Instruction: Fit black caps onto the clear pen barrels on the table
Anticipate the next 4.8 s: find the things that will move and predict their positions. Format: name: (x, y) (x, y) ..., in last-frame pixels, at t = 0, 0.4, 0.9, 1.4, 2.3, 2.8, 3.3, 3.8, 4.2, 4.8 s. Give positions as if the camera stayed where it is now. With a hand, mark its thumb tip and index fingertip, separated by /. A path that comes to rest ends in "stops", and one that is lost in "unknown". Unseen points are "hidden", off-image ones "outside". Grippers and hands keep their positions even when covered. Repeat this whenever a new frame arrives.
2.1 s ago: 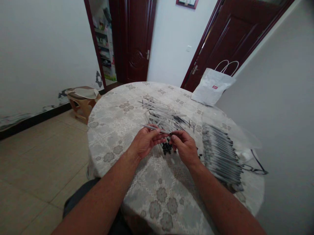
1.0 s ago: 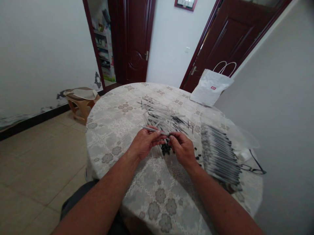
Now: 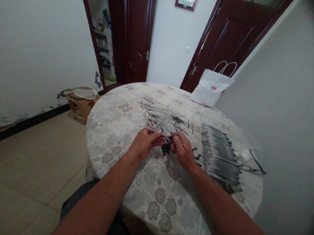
clear pen barrel: (158, 133) (158, 133) (157, 133) (158, 134) (159, 133) (161, 133) (172, 134) (189, 128) (201, 127) (207, 127)
left hand: (164, 132)/(159, 133) (163, 133)/(159, 133) (164, 134)/(159, 134) (163, 134)/(159, 134) (165, 133)/(160, 135) (167, 134)/(163, 135) (155, 125)/(153, 129) (166, 143)/(168, 141) (180, 147)/(182, 145) (179, 148)/(181, 147)
right hand: (174, 137)/(170, 141) (174, 136)/(171, 145) (173, 138)/(171, 145) (172, 140)/(170, 145) (171, 138)/(171, 147) (174, 137)/(174, 147) (183, 142)/(181, 143) (199, 136)/(199, 134) (212, 135)/(212, 132) (217, 135)/(217, 131)

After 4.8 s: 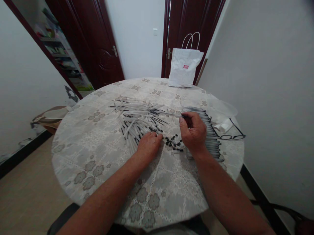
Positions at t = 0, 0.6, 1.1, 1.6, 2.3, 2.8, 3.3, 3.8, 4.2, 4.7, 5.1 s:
clear pen barrel: (172, 115) (158, 127) (151, 130) (147, 133) (141, 135) (140, 137) (138, 137) (136, 138) (138, 137) (148, 144) (191, 107)
left hand: (158, 142)/(161, 140) (142, 132)/(143, 130) (135, 137)/(136, 134) (126, 133)/(130, 128) (122, 131)/(121, 134) (124, 131)/(124, 134) (122, 130)/(126, 128) (123, 130)/(126, 129) (127, 131)/(130, 129) (144, 141)/(149, 140) (133, 133)/(135, 131)
right hand: (182, 120)/(182, 116) (175, 124)/(173, 123) (168, 127)/(168, 127) (161, 133)/(162, 131) (156, 138)/(157, 135) (153, 142)/(153, 139) (150, 146)/(146, 141) (145, 143)/(147, 143) (148, 144)/(148, 145) (154, 151)/(153, 150) (188, 111)/(187, 110)

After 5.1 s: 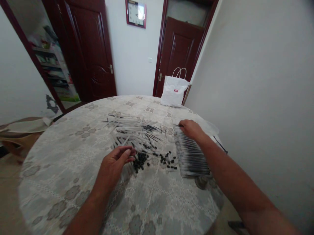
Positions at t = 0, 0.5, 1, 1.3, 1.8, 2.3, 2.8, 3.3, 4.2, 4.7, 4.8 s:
clear pen barrel: (126, 141) (126, 141) (126, 141) (126, 141) (123, 146) (121, 144) (117, 144) (112, 147) (122, 153) (125, 158) (128, 159)
thin black pen refill: hidden hidden hidden hidden (157, 134) (148, 139) (147, 141) (144, 141) (142, 146) (141, 148) (141, 151)
left hand: (132, 150)/(132, 148) (129, 149)/(129, 149) (121, 149)/(120, 147) (118, 152)/(118, 150) (120, 156)/(121, 151) (110, 147)/(113, 146) (106, 146)/(106, 144) (99, 146)/(101, 137) (122, 153)/(124, 150) (127, 156)/(129, 152) (131, 158)/(132, 154)
right hand: (181, 129)/(179, 128) (186, 126)/(183, 126) (163, 145)/(163, 145) (163, 145)/(163, 144) (166, 142)/(166, 141) (156, 143)/(156, 143) (156, 144)/(156, 143) (153, 147)/(154, 145) (158, 146)/(157, 144) (155, 147)/(154, 146) (153, 149)/(152, 147)

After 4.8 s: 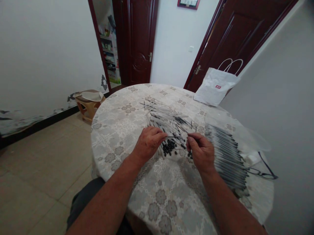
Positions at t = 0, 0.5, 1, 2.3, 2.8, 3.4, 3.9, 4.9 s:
clear pen barrel: (162, 139) (168, 144) (170, 138) (161, 136) stops
thin black pen refill: (176, 136) (171, 145) hidden hidden hidden hidden hidden hidden
left hand: (166, 139)/(167, 136) (167, 146)/(171, 135) (166, 134)/(166, 137) (164, 135)/(160, 135) (164, 134)/(160, 135) (164, 135)/(162, 135) (166, 136)/(162, 136) (168, 138)/(163, 137)
right hand: (188, 138)/(187, 137) (171, 147)/(168, 144) (178, 143)/(177, 141) (173, 149)/(171, 148) (176, 144)/(174, 139) (174, 144)/(174, 142) (174, 145)/(174, 142) (178, 144)/(175, 150)

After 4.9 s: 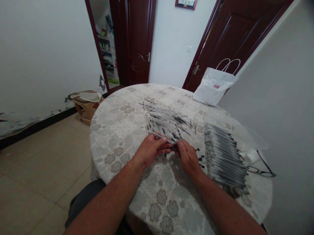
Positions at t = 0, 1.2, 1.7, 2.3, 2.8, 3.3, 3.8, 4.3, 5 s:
clear pen barrel: (162, 138) (163, 139) (190, 122) (260, 110) (236, 111) (232, 112) (234, 111) (227, 113) (197, 119)
bunch of small black caps: (200, 158) (200, 158) (200, 158) (198, 153) (190, 150) (182, 145) (180, 143) (176, 141) (166, 139)
left hand: (169, 138)/(163, 138) (169, 139)/(164, 139) (181, 144)/(178, 144) (208, 170)/(210, 160) (201, 159)/(200, 158) (186, 149)/(186, 148) (207, 160)/(206, 158) (188, 146)/(187, 146) (171, 148)/(171, 148)
right hand: (178, 144)/(175, 150) (176, 145)/(175, 153) (199, 134)/(195, 134) (257, 130)/(250, 129) (238, 130)/(234, 130) (236, 129)/(232, 129) (238, 129)/(233, 129) (232, 130)/(227, 130) (205, 134)/(202, 133)

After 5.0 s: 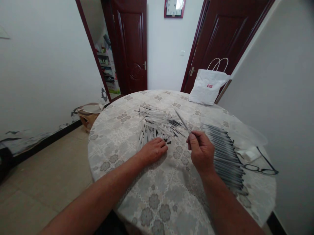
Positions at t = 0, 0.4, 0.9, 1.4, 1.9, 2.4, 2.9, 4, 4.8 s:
clear pen barrel: (183, 121) (177, 125) (176, 127) (175, 130) (173, 130) (172, 130) (172, 130) (156, 142) (153, 145)
left hand: (165, 152)/(165, 152) (152, 140)/(158, 138) (154, 151)/(156, 148) (126, 142)/(127, 136) (117, 143)/(121, 139) (144, 155)/(146, 152) (152, 149)/(153, 149) (143, 142)/(144, 139) (142, 136)/(143, 136)
right hand: (190, 136)/(189, 135) (185, 138)/(184, 137) (184, 138)/(184, 136) (183, 139)/(184, 137) (181, 140)/(182, 138) (180, 140)/(180, 139) (180, 140)/(179, 139) (170, 148)/(168, 146) (162, 154)/(160, 153)

